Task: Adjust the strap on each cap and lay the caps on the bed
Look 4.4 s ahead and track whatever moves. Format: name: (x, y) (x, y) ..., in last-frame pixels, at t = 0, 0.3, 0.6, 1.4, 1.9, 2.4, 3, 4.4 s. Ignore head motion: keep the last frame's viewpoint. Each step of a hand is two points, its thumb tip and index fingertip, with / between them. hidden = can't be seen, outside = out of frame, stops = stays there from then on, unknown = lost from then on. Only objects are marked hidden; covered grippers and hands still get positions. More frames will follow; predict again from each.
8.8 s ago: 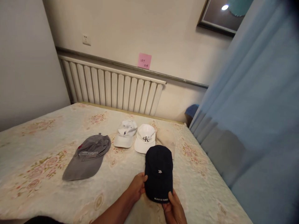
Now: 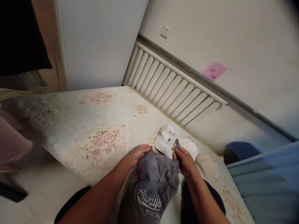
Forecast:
gray baseball cap with white lettering: (152, 185) (150, 180) (160, 149) (153, 156) stops
left hand: (152, 149)/(153, 150) (151, 144)/(151, 145) (152, 131)/(153, 132) (156, 158)/(155, 156) (156, 158)/(155, 153) (154, 156)/(156, 152) (156, 157)/(158, 153) (156, 158)/(158, 153)
right hand: (174, 147)/(173, 148) (172, 132)/(171, 134) (186, 111)/(182, 110) (161, 156)/(160, 156) (158, 154)/(159, 157) (159, 157)/(158, 150) (168, 150)/(167, 148) (158, 157)/(159, 159)

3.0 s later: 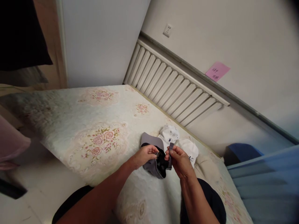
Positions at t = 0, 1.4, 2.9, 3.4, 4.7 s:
gray baseball cap with white lettering: (154, 156) (153, 156) (152, 157) (153, 157) (156, 162)
left hand: (157, 158)/(158, 153) (156, 158)/(159, 154) (157, 159)/(159, 155) (157, 160)/(159, 156) (153, 157)/(152, 157)
right hand: (169, 150)/(168, 149) (159, 157)/(159, 160) (160, 157)/(159, 160) (160, 157)/(160, 162) (167, 162)/(168, 164)

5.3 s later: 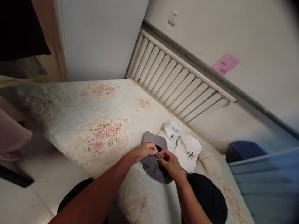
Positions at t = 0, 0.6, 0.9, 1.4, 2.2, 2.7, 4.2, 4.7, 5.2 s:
left hand: (157, 154)/(157, 154) (157, 159)/(157, 154) (157, 160)/(157, 155) (157, 160)/(157, 156) (157, 162)/(158, 157) (157, 162)/(159, 156) (160, 166)/(161, 158) (161, 166)/(159, 159) (162, 165)/(160, 160)
right hand: (158, 159)/(159, 156) (159, 158)/(159, 154) (159, 159)/(158, 155) (160, 159)/(160, 160) (162, 156)/(162, 157) (160, 156)/(161, 157) (162, 160)/(164, 161) stops

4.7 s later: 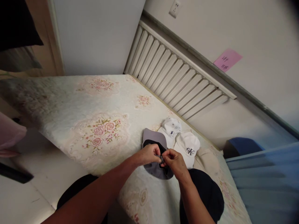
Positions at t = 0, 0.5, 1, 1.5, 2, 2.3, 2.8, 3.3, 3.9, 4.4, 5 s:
right hand: (162, 155)/(164, 157) (163, 156)/(164, 156) (162, 155)/(163, 156) (163, 156)/(165, 158) (165, 157)/(164, 158) (165, 158)/(165, 157) (164, 155)/(165, 155) (164, 158)/(165, 155) (163, 159)/(164, 156) (161, 161)/(163, 157) (161, 162)/(162, 156)

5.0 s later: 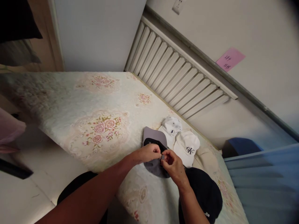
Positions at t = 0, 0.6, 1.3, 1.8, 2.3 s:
left hand: (160, 155)/(159, 156) (158, 157)/(156, 155) (162, 160)/(160, 165) (163, 163)/(158, 168) (165, 161)/(160, 165)
right hand: (162, 160)/(162, 155) (162, 163)/(160, 155) (165, 160)/(163, 163) (184, 164)/(184, 163) (168, 182)/(165, 181)

